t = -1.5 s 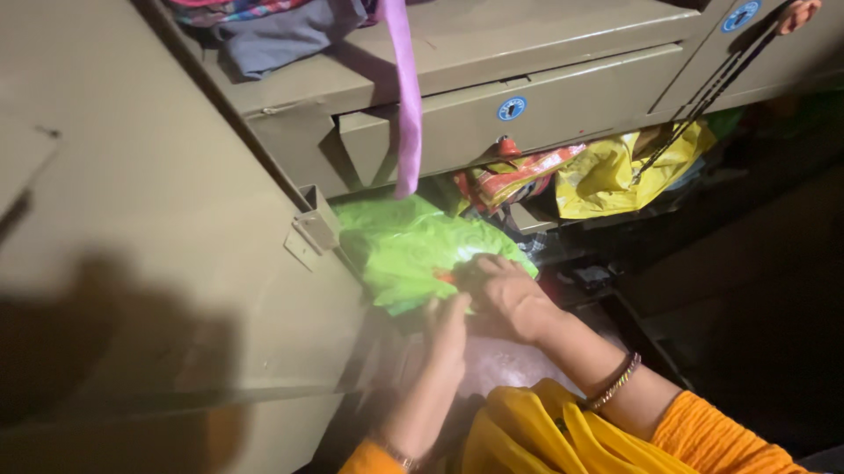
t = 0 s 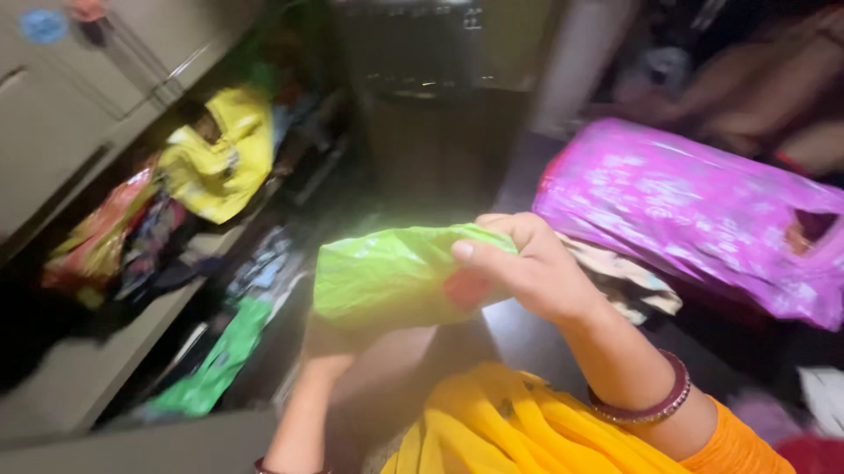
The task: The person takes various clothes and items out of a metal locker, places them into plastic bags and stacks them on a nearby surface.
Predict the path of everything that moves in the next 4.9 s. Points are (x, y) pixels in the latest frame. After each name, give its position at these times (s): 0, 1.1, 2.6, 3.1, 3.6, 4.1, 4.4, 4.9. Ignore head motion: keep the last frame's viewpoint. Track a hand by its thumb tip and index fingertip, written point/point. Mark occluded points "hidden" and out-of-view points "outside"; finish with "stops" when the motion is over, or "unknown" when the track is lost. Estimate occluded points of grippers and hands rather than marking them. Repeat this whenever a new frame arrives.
green plastic bag with silver swirls: (402, 274) (655, 312) (772, 183) (775, 181) (755, 169) (771, 157) (762, 163) (762, 163)
brown tote bag with red trim: (752, 92) (752, 92) (752, 92) (752, 92) (752, 92) (752, 92) (752, 92) outside
left hand: (403, 320)/(383, 267) (611, 303)/(624, 250) (698, 205)/(743, 175) (709, 211)/(736, 173) (700, 243)/(738, 179) (733, 194)/(737, 153) (745, 121)/(737, 76) (731, 72)/(723, 56)
right hand: (467, 244)/(462, 264) (676, 328)/(695, 280) (740, 230)/(798, 177) (731, 235)/(816, 176) (729, 278)/(797, 207) (771, 240)/(831, 176) (814, 152)/outside outside

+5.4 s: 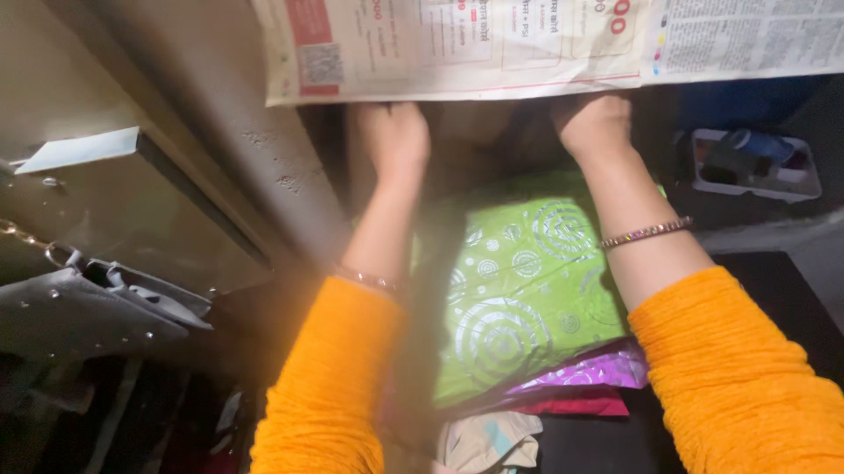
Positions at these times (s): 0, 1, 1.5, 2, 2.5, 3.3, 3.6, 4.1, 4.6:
left hand: (408, 91)/(386, 74) (394, 104)/(360, 74) (428, 208)/(379, 147) (303, 384)/(227, 336) outside outside outside outside outside
right hand: (556, 80)/(566, 56) (565, 94)/(581, 70) (536, 199)/(557, 131) (356, 394)/(333, 342) outside outside outside outside outside

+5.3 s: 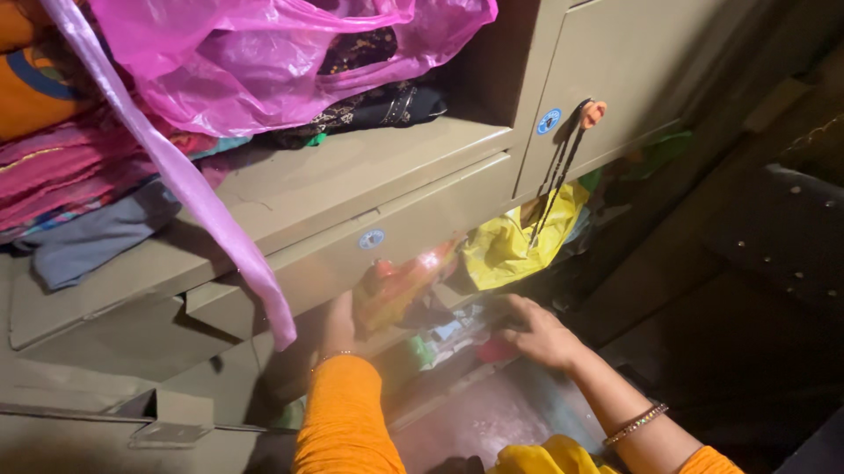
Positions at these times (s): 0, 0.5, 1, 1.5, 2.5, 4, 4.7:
olive green saree with orange border: (402, 287) (412, 293) (421, 280) (424, 278) (407, 328) outside outside
left hand: (383, 271)/(399, 275) (392, 268)/(407, 272) (395, 264)/(411, 267) (404, 266)/(418, 269) (396, 352)/(388, 341) outside outside
right hand: (504, 333)/(504, 294) (507, 348)/(494, 311) (497, 345)/(483, 309) (473, 334)/(480, 304) (444, 304)/(432, 296) outside outside

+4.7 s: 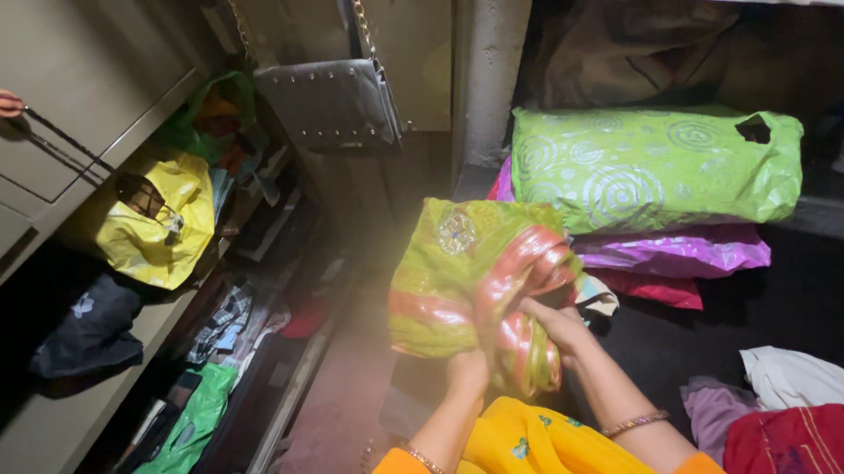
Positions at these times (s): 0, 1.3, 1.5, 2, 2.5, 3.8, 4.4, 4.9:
olive green saree with orange border: (481, 287) (498, 340) (505, 344) (502, 354) (573, 360) (792, 301) outside (843, 296)
left hand: (495, 342)/(493, 352) (432, 313)/(387, 287) (435, 314)/(396, 295) (435, 319)/(431, 295) (535, 313)/(548, 276) (752, 260)/(716, 260) outside outside
right hand: (523, 305)/(523, 291) (558, 360)/(556, 355) (558, 362)/(555, 358) (548, 368)/(550, 356) (676, 376)/(666, 358) outside outside (843, 294)/outside

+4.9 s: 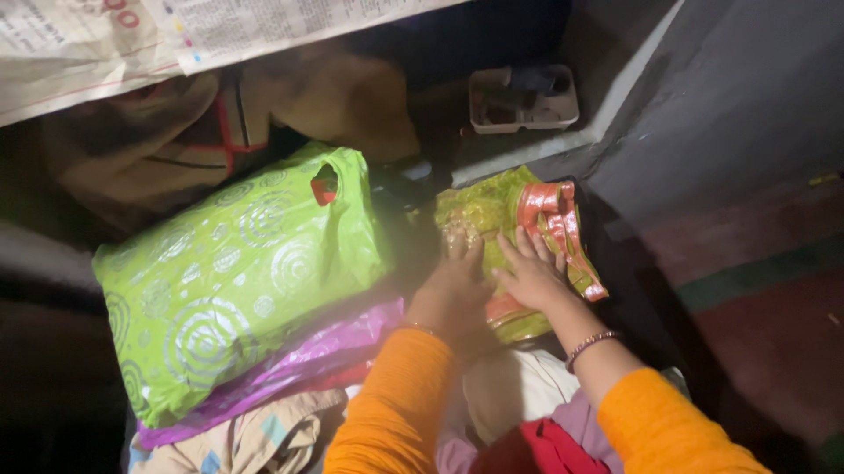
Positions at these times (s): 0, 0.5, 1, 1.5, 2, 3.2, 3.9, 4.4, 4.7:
left hand: (491, 284)/(479, 235) (436, 366)/(420, 321) outside outside outside outside outside outside outside
right hand: (495, 272)/(501, 234) (460, 347)/(465, 299) outside outside outside outside outside outside outside

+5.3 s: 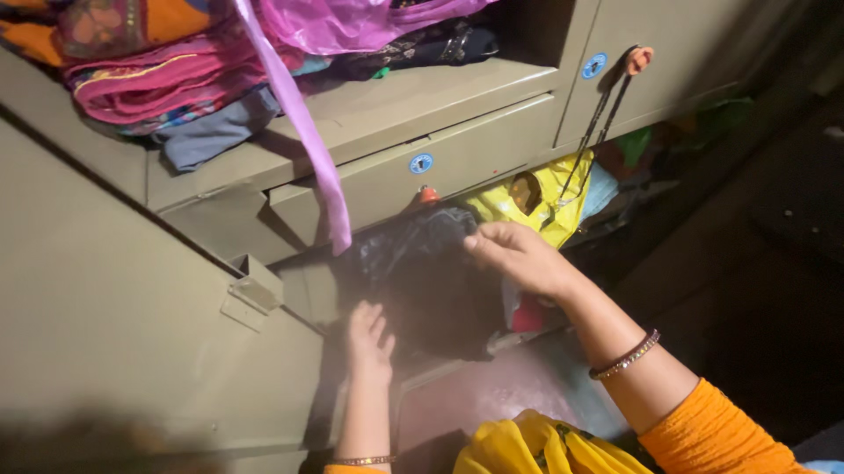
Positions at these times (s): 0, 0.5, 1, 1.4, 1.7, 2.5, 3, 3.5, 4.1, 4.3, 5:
black plastic bag with white lettering: (425, 276) (424, 275) (438, 288) (442, 289) (438, 290) (538, 374) outside outside outside outside outside
left hand: (359, 308)/(366, 304) (429, 323)/(402, 255) (385, 279)/(349, 280) (404, 288)/(384, 301) (392, 307)/(384, 318) (451, 414)/(449, 411) (572, 457)/(568, 450) outside outside/(728, 421) outside/(703, 430) outside
right hand: (467, 244)/(481, 265) (460, 288)/(463, 264) (500, 269)/(523, 249) (490, 277)/(518, 280) (498, 294)/(499, 285) (630, 419)/(602, 392) outside outside outside outside outside

